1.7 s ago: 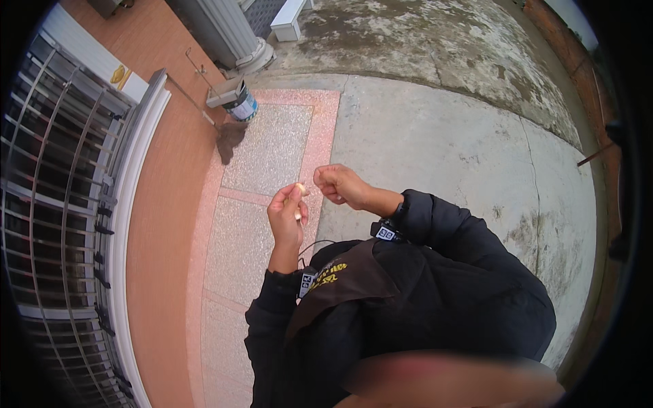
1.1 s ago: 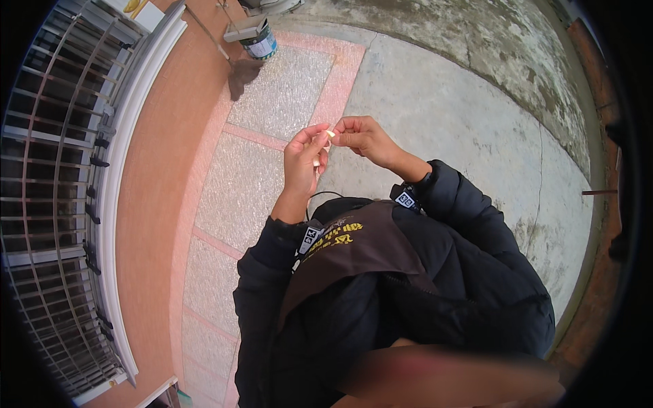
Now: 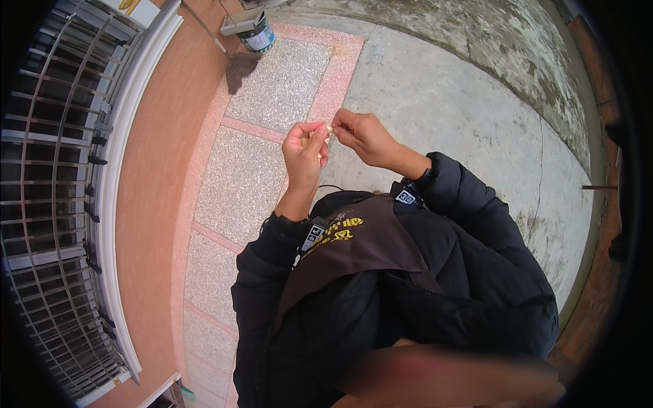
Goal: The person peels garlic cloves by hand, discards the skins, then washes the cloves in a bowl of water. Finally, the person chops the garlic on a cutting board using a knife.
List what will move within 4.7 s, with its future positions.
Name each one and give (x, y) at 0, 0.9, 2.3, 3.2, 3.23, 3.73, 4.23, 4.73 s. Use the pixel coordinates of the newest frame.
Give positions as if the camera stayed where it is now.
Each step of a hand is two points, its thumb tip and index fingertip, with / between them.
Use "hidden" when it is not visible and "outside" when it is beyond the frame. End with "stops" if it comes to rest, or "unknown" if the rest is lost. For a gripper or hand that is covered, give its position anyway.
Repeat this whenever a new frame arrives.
handful of garlic cloves and ginger: (322, 140) (325, 146) (325, 155) (308, 143) (307, 142) (310, 145) (314, 149) (297, 144)
left hand: (323, 126)/(322, 127) (325, 132)/(328, 131) (328, 140)/(328, 141) (291, 128)/(310, 117) (290, 128)/(310, 117) (293, 128)/(316, 120) (309, 132)/(323, 129) (313, 141)/(309, 134)
right hand: (336, 132)/(339, 129) (348, 122)/(350, 126) (341, 145)/(346, 153) (335, 136)/(330, 140) (331, 138)/(326, 141) (323, 140)/(320, 135) (324, 140)/(322, 129) (319, 136)/(319, 138)

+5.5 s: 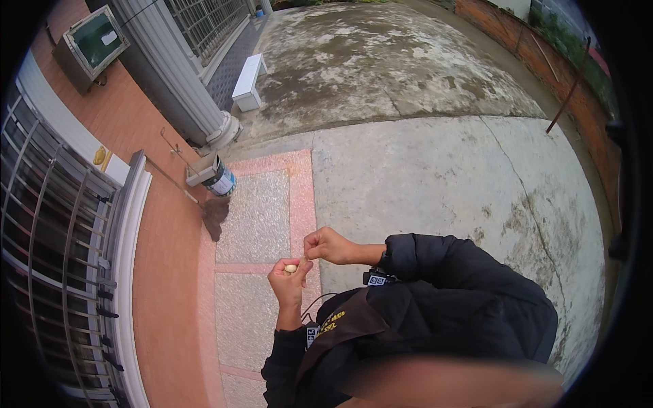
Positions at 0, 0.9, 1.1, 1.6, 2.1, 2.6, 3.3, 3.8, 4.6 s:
left hand: (309, 262)/(299, 263) (299, 255)/(296, 251) (297, 253)/(297, 247) (289, 251)/(288, 247) (293, 251)/(291, 246) (293, 254)/(291, 246) (294, 260)/(290, 258) (315, 271)/(310, 272) (306, 266)/(303, 269)
right hand: (308, 256)/(312, 258) (309, 246)/(313, 247) (312, 247)/(313, 247) (315, 244)/(316, 244) (306, 246)/(304, 251) (299, 251)/(305, 257) (298, 249)/(300, 252) (314, 269)/(317, 265) (308, 265)/(311, 262)

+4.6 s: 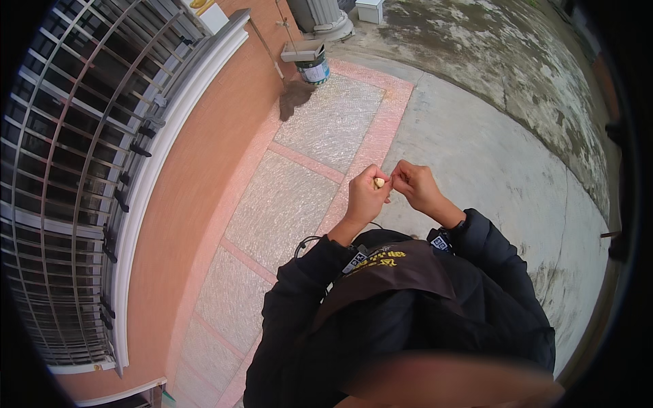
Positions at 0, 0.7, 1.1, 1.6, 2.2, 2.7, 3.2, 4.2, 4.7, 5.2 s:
handful of garlic cloves and ginger: (380, 183) (359, 172) (357, 173) (360, 174) (360, 174) (372, 148) (383, 85) (333, 31) (320, 23) (317, 4)
papery garlic skins: hidden hidden (400, 182) hidden hidden hidden hidden (337, 22) (325, 13) outside
left hand: (391, 182)/(386, 183) (372, 171)/(370, 163) (369, 169)/(367, 166) (376, 171)/(373, 168) (374, 171)/(372, 168) (380, 141)/(380, 141) (388, 79)/(391, 81) (333, 25)/(339, 28) (318, 18)/(325, 20) (314, 1)/(321, 1)
right hand: (394, 182)/(398, 181) (387, 178)/(388, 182) (391, 171)/(391, 178) (385, 177)/(385, 182) (385, 176)/(388, 179) (392, 145)/(396, 148) (399, 78)/(402, 82) (341, 21)/(340, 21) (327, 11)/(327, 12) outside

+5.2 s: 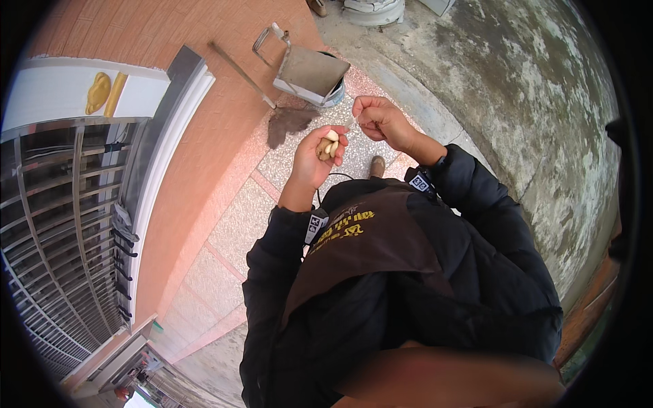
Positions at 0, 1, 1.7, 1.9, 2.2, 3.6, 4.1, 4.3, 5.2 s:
handful of garlic cloves and ginger: (329, 146) (260, 88) (320, 118) (334, 117) (342, 126) (268, 94) (253, 64) (252, 72) (247, 99)
long-handled metal dustpan: (311, 74) (311, 74) (311, 74) (311, 74) (311, 74) (311, 74) (309, 71) (308, 71) (298, 96)
papery garlic skins: (357, 119) (395, 62) hidden hidden hidden hidden hidden hidden hidden
left hand: (325, 127)/(341, 133) (258, 74)/(267, 73) (322, 109)/(328, 110) (337, 110)/(342, 111) (345, 119)/(350, 121) (266, 83)/(275, 87) (253, 52)/(259, 57) (253, 61)/(257, 66) (245, 94)/(253, 95)
right hand: (360, 120)/(360, 119) (389, 55)/(391, 55) (373, 109)/(377, 114) (371, 124)/(372, 124) (370, 129)/(370, 126) (342, 65)/(348, 68) (332, 44)/(339, 46) (333, 39)/(338, 46) (322, 63)/(318, 63)

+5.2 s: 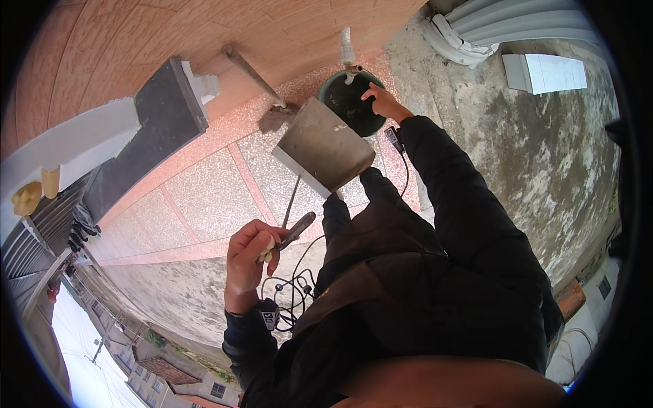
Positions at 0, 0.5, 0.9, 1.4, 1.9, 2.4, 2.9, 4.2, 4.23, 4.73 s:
handful of garlic cloves and ginger: (266, 251) (290, 211) (299, 198) (217, 286) (201, 336) (171, 338) (150, 331) (113, 307) (113, 306) hidden
long-handled metal dustpan: (322, 147) (346, 109) (344, 107) (338, 126) hidden hidden hidden hidden hidden hidden
left hand: (265, 232)/(276, 240) (293, 188)/(302, 201) (295, 173)/(302, 183) (204, 280)/(211, 279) (191, 335)/(191, 330) (168, 340)/(165, 336) (151, 334)/(144, 329) (114, 307)/(114, 306) (114, 306)/(114, 305) (108, 301)/(109, 301)
right hand: (370, 102)/(366, 97) (373, 94)/(371, 89) (386, 101)/(382, 95) (391, 160)/(387, 155) (184, 255)/(181, 252) (137, 319)/(137, 320) (147, 332)/(147, 333) (111, 308)/(112, 306) (111, 307)/(111, 305) (107, 302)/(106, 300)

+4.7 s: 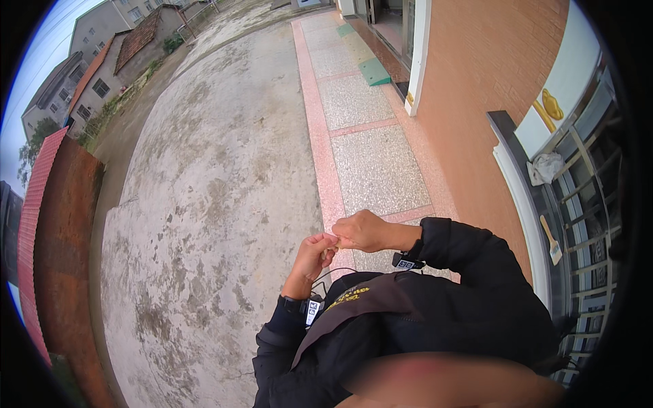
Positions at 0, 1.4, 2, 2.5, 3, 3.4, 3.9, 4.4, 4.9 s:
handful of garlic cloves and ginger: hidden (309, 33) (314, 16) (321, 3) outside outside outside outside outside
left hand: (334, 238)/(336, 241) (307, 31)/(312, 33) (314, 14)/(317, 16) (320, 2)/(323, 2) outside outside outside outside outside
right hand: (339, 245)/(345, 237) (339, 37)/(341, 40) (350, 15)/(350, 16) outside outside outside outside (464, 19)/(462, 19) (493, 20)/(491, 20)

